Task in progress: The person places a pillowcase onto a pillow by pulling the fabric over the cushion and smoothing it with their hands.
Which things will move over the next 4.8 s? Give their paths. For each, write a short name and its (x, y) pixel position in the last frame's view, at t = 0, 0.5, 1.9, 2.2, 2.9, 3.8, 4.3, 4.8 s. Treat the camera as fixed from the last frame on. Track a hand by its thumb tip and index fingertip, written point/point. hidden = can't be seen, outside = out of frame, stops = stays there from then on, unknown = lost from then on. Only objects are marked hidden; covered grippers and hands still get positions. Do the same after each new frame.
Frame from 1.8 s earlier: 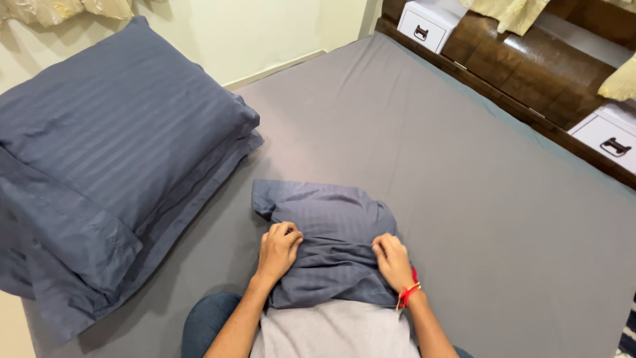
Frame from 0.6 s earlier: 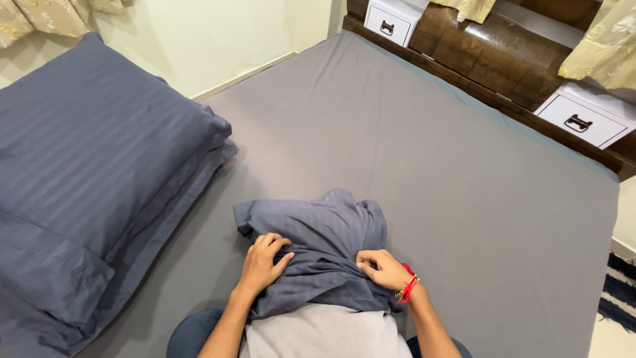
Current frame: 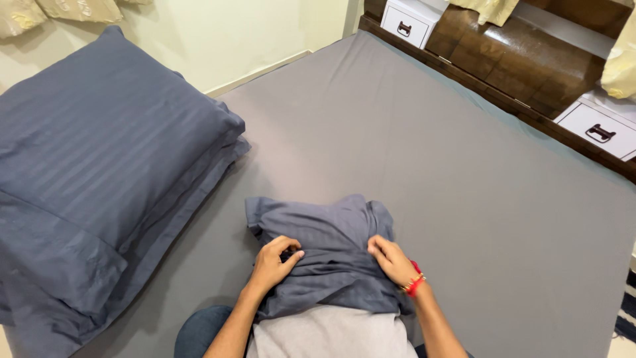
blue-gray striped pillowcase: (328, 256) (331, 256) (321, 253) (322, 253) (334, 251) (331, 241) (324, 245) (314, 248)
light gray pillow: (330, 334) (335, 334) (328, 329) (330, 330) (347, 325) (343, 319) (330, 323) (332, 331)
left hand: (301, 252)/(297, 245) (308, 270)/(305, 268) (287, 244)/(285, 241) (283, 253)/(281, 248) (338, 216)/(323, 195) (322, 193)/(317, 190) (288, 249)/(284, 239) (283, 245)/(282, 238)
right hand: (369, 248)/(372, 250) (365, 248)/(369, 244) (355, 253)/(358, 254) (357, 247)/(362, 247) (388, 216)/(393, 213) (385, 282)/(392, 289) (373, 259)/(371, 256) (355, 255)/(351, 246)

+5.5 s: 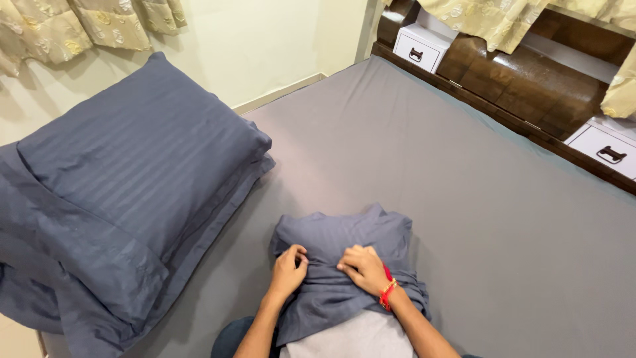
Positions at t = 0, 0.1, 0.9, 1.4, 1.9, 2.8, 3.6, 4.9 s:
blue-gray striped pillowcase: (338, 271) (337, 267) (341, 268) (350, 271) (358, 269) (356, 268) (358, 265) (364, 216)
light gray pillow: (353, 338) (352, 337) (364, 352) outside outside (367, 346) (358, 347) (354, 298)
left hand: (306, 258)/(305, 251) (295, 258)/(296, 249) (314, 268)/(313, 266) (333, 275)/(326, 262) (341, 271)/(336, 253) (376, 262)/(370, 238) (340, 279)/(332, 267) (340, 239)/(329, 216)
right hand: (339, 268)/(342, 268) (342, 272)/(347, 273) (377, 273)/(378, 267) (400, 286)/(402, 274) (398, 287)/(397, 287) (407, 279)/(405, 278) (399, 285)/(400, 283) (389, 262)/(394, 250)

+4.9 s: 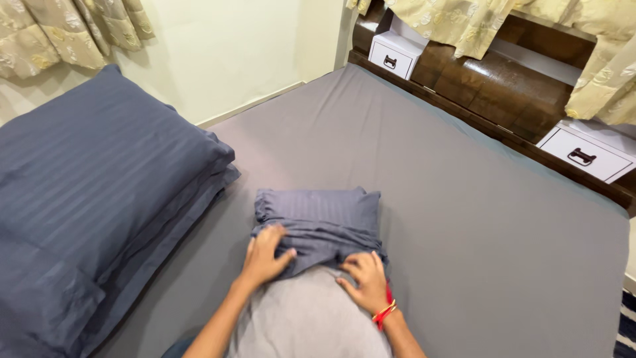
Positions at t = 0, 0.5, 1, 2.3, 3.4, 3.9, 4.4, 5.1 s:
blue-gray striped pillowcase: (318, 229) (309, 242) (307, 239) (312, 248) (307, 254) stops
light gray pillow: (306, 316) (318, 328) (318, 332) (322, 345) outside outside outside outside
left hand: (294, 254)/(284, 230) (281, 311)/(282, 299) (271, 297)/(275, 280) (269, 276)/(263, 282) (283, 284)/(278, 270) (281, 280)/(278, 284) (272, 279)/(270, 276) (278, 283)/(276, 283)
right hand: (342, 276)/(347, 263) (352, 272)/(355, 264) (359, 283)/(358, 278) (366, 287)/(373, 285) (357, 282)/(357, 272) (362, 285)/(364, 269) (353, 285)/(356, 282) (337, 273)/(341, 262)

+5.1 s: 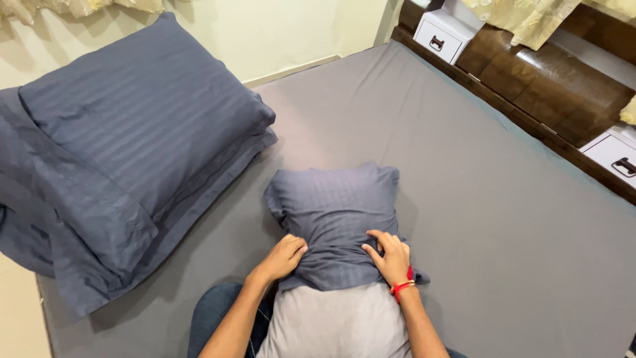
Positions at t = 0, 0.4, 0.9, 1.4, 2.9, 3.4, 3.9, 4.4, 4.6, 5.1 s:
blue-gray striped pillowcase: (337, 227) (340, 226) (339, 228) (337, 229) (349, 209) (348, 207) (353, 213) (346, 216) (344, 213) (340, 210)
light gray pillow: (336, 322) (337, 325) (340, 324) (341, 326) (351, 302) (348, 300) (341, 311) (331, 310) (329, 306) (325, 299)
left hand: (306, 246)/(304, 246) (301, 235)/(300, 232) (304, 236)/(302, 231) (305, 247)/(306, 243) (345, 223)/(365, 191) (336, 220)/(348, 185) (328, 249)/(323, 239) (306, 246)/(300, 244) (284, 233)/(291, 221) (280, 238)/(286, 232)
right hand: (366, 244)/(371, 235) (369, 248)/(368, 250) (373, 249)/(373, 252) (376, 247)/(382, 241) (395, 243)/(395, 241) (391, 258)/(393, 261) (366, 257)/(369, 256) (352, 261)/(354, 248) (349, 248)/(353, 241) (295, 210)/(316, 182)

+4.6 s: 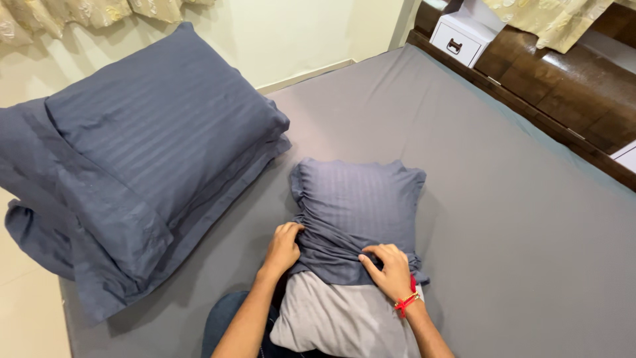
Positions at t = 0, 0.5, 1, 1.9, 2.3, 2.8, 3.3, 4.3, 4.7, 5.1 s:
blue-gray striped pillowcase: (356, 221) (351, 217) (350, 221) (351, 229) (353, 234) (349, 234) (353, 232) (356, 235) (355, 236) (358, 241)
light gray pillow: (340, 316) (336, 308) (339, 312) (358, 314) (356, 319) (354, 326) (365, 315) (368, 326) (370, 328) (379, 331)
left hand: (294, 240)/(302, 228) (291, 245)/(297, 239) (280, 279)/(285, 276) (333, 246)/(320, 254) (329, 237)/(318, 241) (321, 234)/(317, 232) (319, 227)/(315, 228) (330, 235)/(322, 236) (329, 236)/(324, 236) (332, 238)/(327, 232)
right hand: (360, 257)/(365, 250) (305, 217)/(327, 189) (309, 214)/(334, 184) (314, 203)/(339, 175) (339, 188)/(342, 192) (347, 219)/(352, 213) (350, 213)/(353, 214) (396, 249)/(396, 250) (400, 244)/(403, 240) (409, 245)/(409, 246)

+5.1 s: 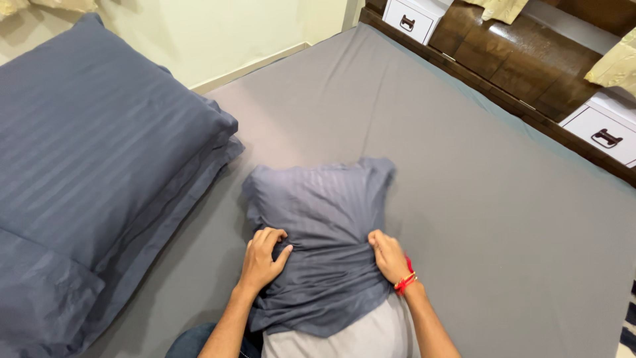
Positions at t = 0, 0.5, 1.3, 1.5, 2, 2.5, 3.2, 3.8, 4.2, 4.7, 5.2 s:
blue-gray striped pillowcase: (320, 245) (316, 246) (319, 246) (321, 225) (321, 217) (319, 224) (318, 226) (318, 227) (320, 223) stops
light gray pillow: (348, 338) (346, 337) (358, 329) (344, 324) (329, 315) (327, 325) (321, 329) (323, 330) (326, 328) (358, 318) (326, 328)
left hand: (289, 247)/(284, 240) (285, 246)/(277, 244) (283, 248)/(266, 221) (282, 230)/(263, 199) (289, 238)/(287, 234) (279, 250)/(276, 248) (268, 254)/(254, 240) (259, 276)/(258, 272) (271, 233)/(261, 224) (283, 227)/(277, 217) (264, 251)/(261, 243)
right hand: (373, 240)/(373, 242) (377, 243)/(379, 241) (372, 249)/(379, 230) (376, 235)/(385, 213) (359, 248)/(363, 251) (353, 263)/(357, 263) (344, 290)/(346, 262) (341, 280)/(344, 263) (323, 295)/(315, 269) (281, 302)/(281, 299) (288, 293)/(295, 285)

